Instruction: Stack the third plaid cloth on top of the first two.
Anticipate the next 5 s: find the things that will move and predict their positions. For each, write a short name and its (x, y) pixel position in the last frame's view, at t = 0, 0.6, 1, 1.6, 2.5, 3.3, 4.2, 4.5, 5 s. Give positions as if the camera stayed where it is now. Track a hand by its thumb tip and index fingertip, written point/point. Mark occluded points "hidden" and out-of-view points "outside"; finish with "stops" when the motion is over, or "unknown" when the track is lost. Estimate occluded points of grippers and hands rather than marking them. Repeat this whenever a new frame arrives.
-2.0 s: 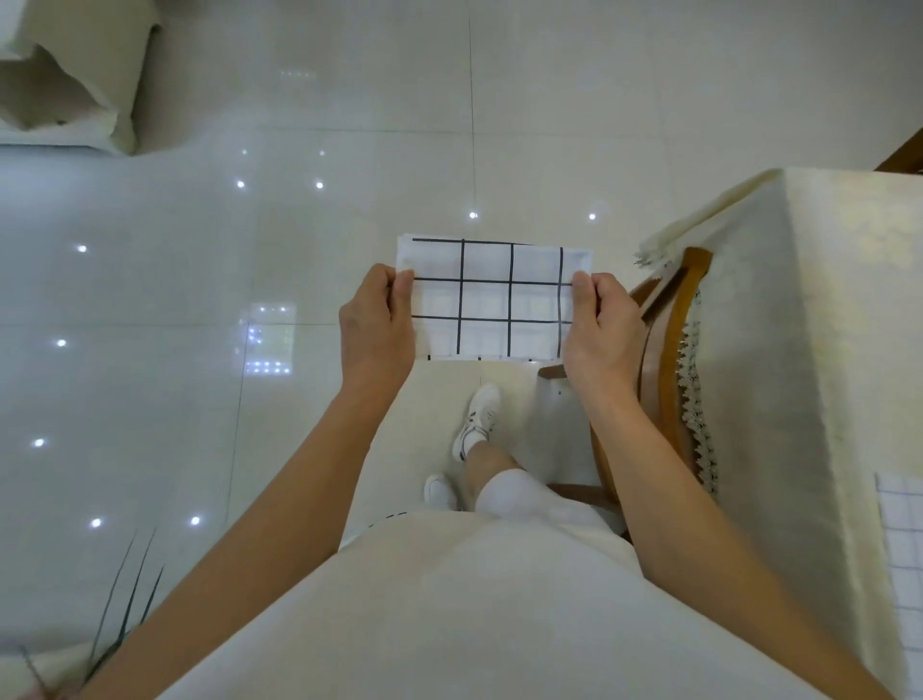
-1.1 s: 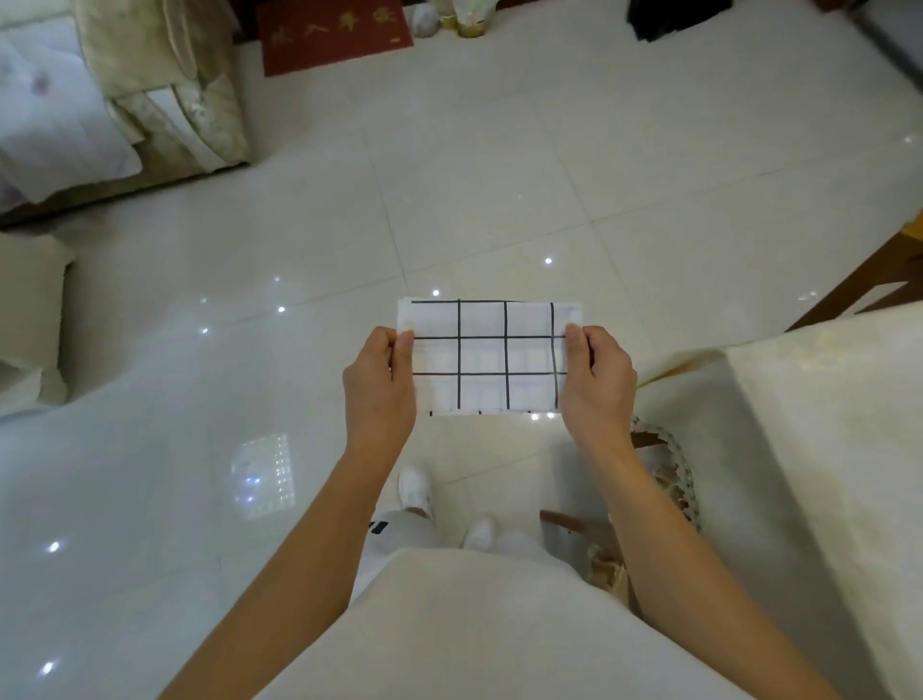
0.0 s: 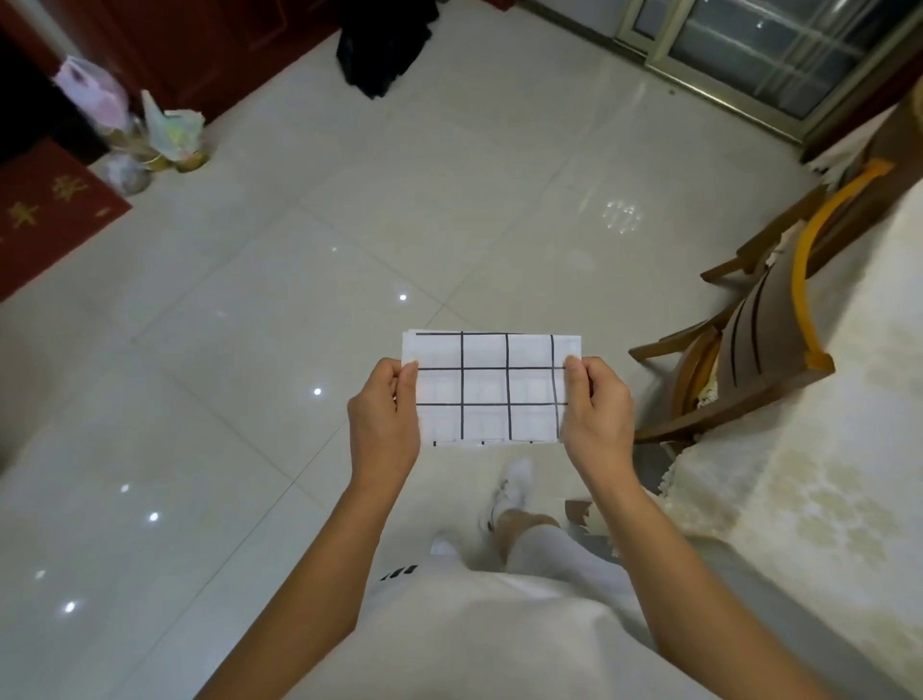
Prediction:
small folded white plaid cloth: (490, 387) (575, 207) (635, 136) (673, 23) outside outside outside outside outside
left hand: (409, 365)/(411, 396) (517, 175)/(513, 201) (587, 95)/(578, 120) outside/(625, 2) outside outside outside outside outside
right hand: (575, 358)/(568, 396) (647, 190)/(636, 220) (705, 125)/(689, 151) (731, 17)/(714, 40) outside outside outside outside outside

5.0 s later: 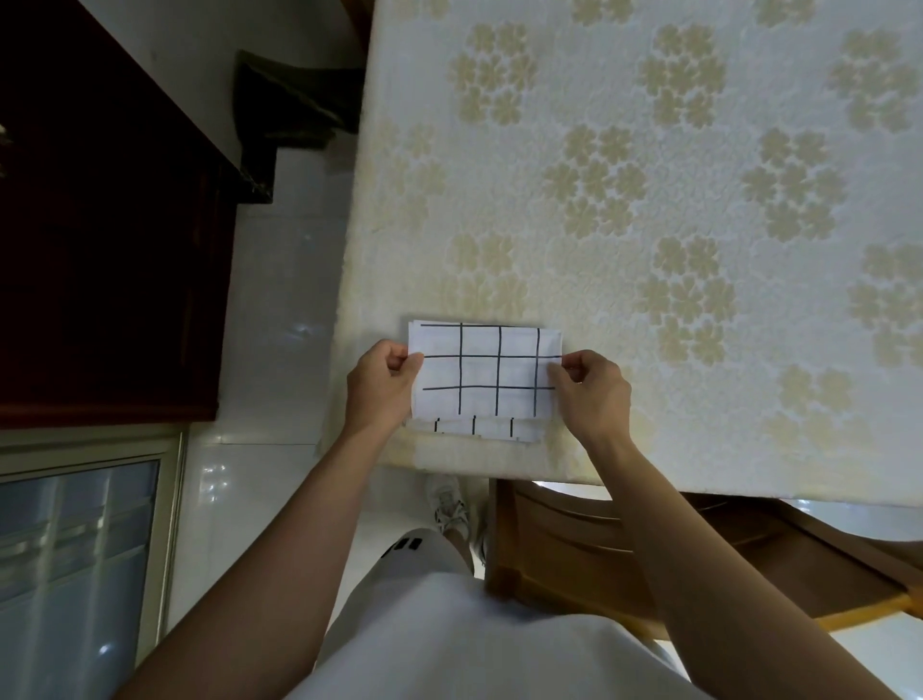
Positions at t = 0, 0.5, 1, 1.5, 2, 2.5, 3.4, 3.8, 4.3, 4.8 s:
left hand: (415, 354)/(410, 364) (415, 367)/(410, 373) (399, 362)/(390, 363) (474, 379)/(461, 317) (509, 425)/(497, 363) (617, 463)/(626, 403) outside outside outside outside
right hand: (559, 363)/(556, 367) (551, 376)/(552, 383) (569, 373)/(574, 374) (554, 379)/(576, 325) (565, 431)/(588, 371) (672, 506)/(710, 459) outside outside outside outside

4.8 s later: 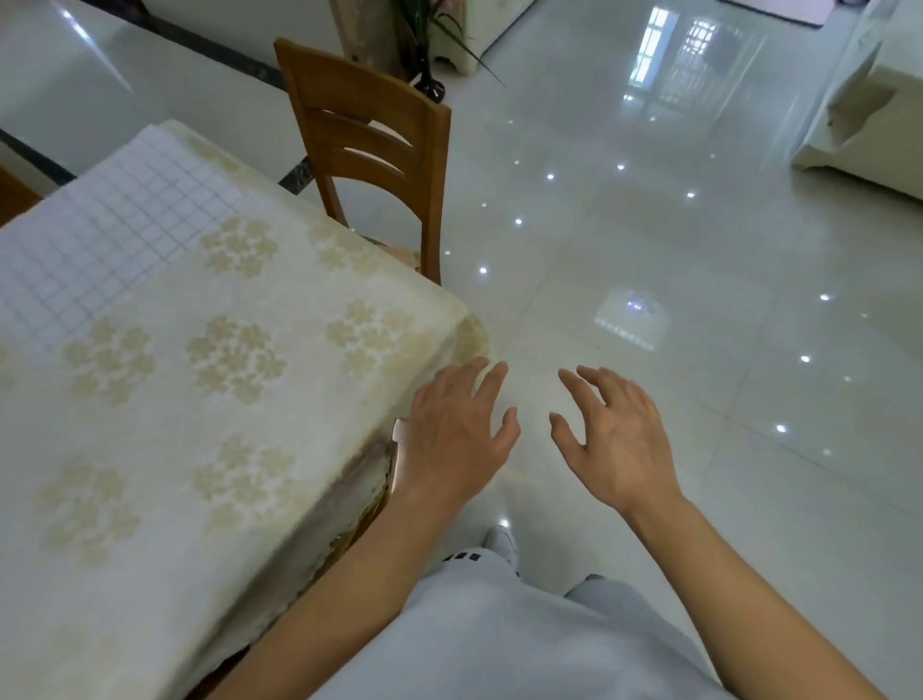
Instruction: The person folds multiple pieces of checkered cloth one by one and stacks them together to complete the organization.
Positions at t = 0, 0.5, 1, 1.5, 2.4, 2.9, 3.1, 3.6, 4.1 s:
left hand: (505, 409)/(491, 369) (539, 285)/(519, 252) (597, 139)/(566, 134) (557, 87)/(530, 75) outside outside outside outside outside/(150, 1)
right hand: (559, 416)/(572, 381) (578, 286)/(581, 263) (622, 143)/(612, 131) (576, 82)/(568, 70) outside outside outside outside outside

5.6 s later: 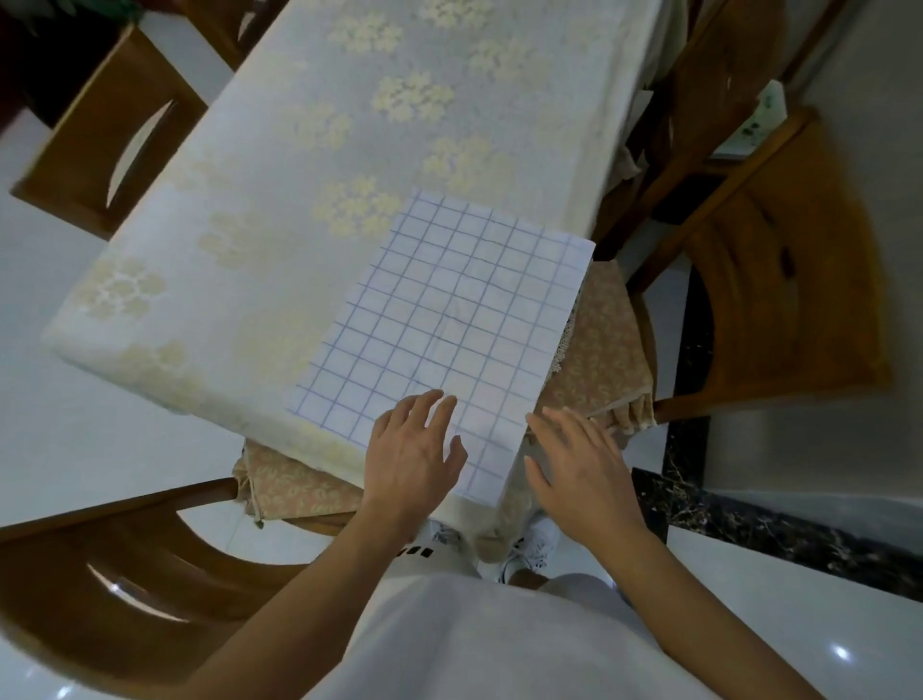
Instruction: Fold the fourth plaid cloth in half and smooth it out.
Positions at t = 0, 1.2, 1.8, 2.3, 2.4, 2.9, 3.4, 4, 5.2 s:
large white plaid cloth: (450, 332) (456, 320) (457, 321) (452, 321) (448, 330) (440, 367) (418, 382) (443, 363) (432, 355)
left hand: (453, 442)/(446, 406) (365, 449)/(390, 431) (367, 436)/(394, 418) (373, 434)/(394, 419) (370, 441)/(391, 426) (329, 504)/(354, 479) (306, 516)/(322, 487) (345, 295)/(356, 288) (403, 354)/(397, 318)
right hand: (534, 462)/(536, 421) (422, 484)/(435, 446) (413, 474)/(431, 435) (421, 474)/(428, 437) (438, 492)/(430, 446) (478, 543)/(452, 496) (491, 525)/(470, 490) (495, 309)/(489, 288) (412, 345)/(425, 314)

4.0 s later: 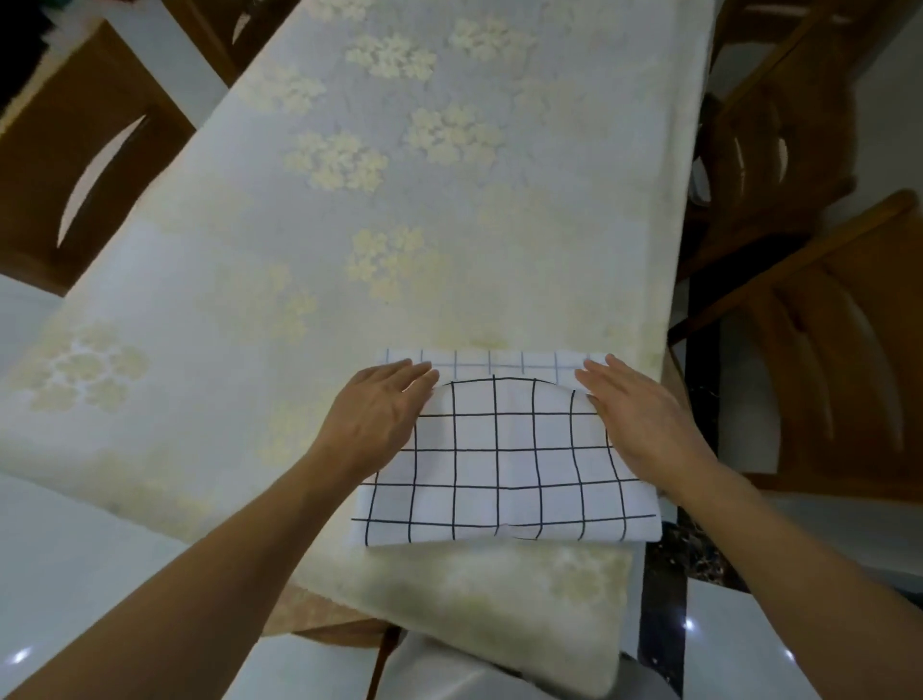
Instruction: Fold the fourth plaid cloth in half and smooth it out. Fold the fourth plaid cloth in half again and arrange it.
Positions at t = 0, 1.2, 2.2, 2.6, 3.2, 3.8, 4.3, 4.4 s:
large white plaid cloth: (505, 450) (497, 434) (504, 433) (502, 431) (504, 438) (491, 434) (505, 435) (504, 430)
left hand: (421, 395)/(425, 378) (491, 465)/(473, 414) (492, 432)/(473, 383) (503, 396)/(481, 351) (464, 469)/(432, 417) (436, 460)/(391, 418) (389, 465)/(348, 455) (383, 463)/(348, 457)
right hand: (600, 407)/(588, 380) (502, 453)/(509, 408) (537, 437)/(559, 387) (516, 395)/(534, 353) (528, 478)/(550, 420) (497, 450)/(486, 398) (408, 395)/(376, 392) (393, 400)/(362, 397)

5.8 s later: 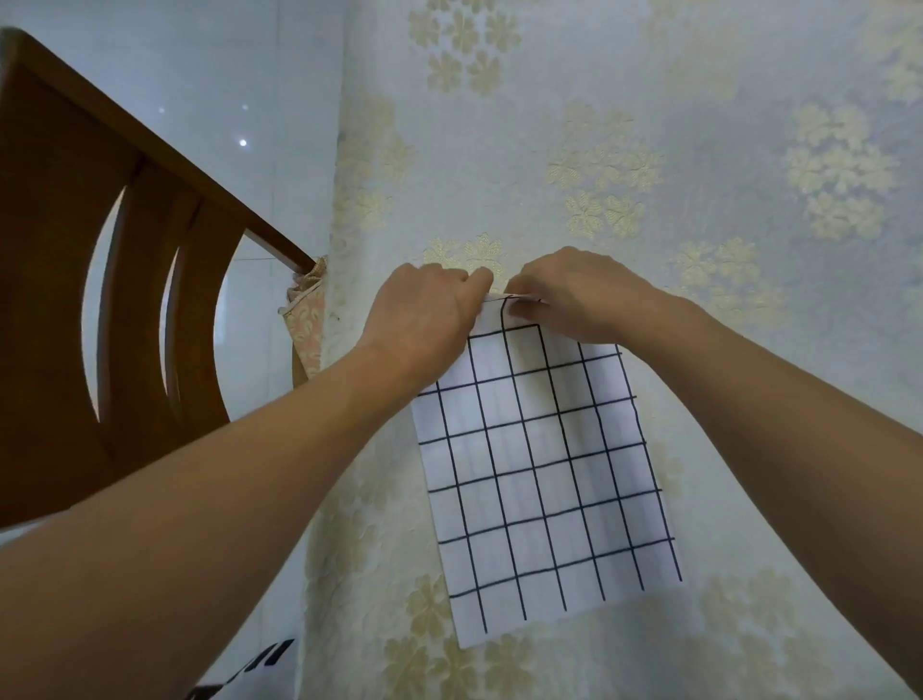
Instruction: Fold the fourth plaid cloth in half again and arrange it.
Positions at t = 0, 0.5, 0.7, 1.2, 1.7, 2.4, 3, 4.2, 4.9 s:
large white plaid cloth: (537, 455) (565, 508) (568, 551) (543, 509) (542, 521) (533, 514) (527, 513) (551, 509) (550, 506)
left hand: (470, 297)/(469, 291) (457, 403)/(492, 388) (468, 497)/(516, 481) (452, 633)/(500, 596) (530, 526)/(522, 461) (507, 491)/(479, 408) (503, 561)/(481, 467) (597, 468)/(641, 472) (643, 478)/(670, 468)
right hand: (510, 306)/(521, 310) (591, 365)/(553, 341) (632, 473)/(595, 429) (596, 590)/(575, 544) (613, 519)/(603, 474) (564, 453)/(606, 386) (578, 515)/(628, 448) (660, 580)/(700, 562) (641, 506)/(674, 514)

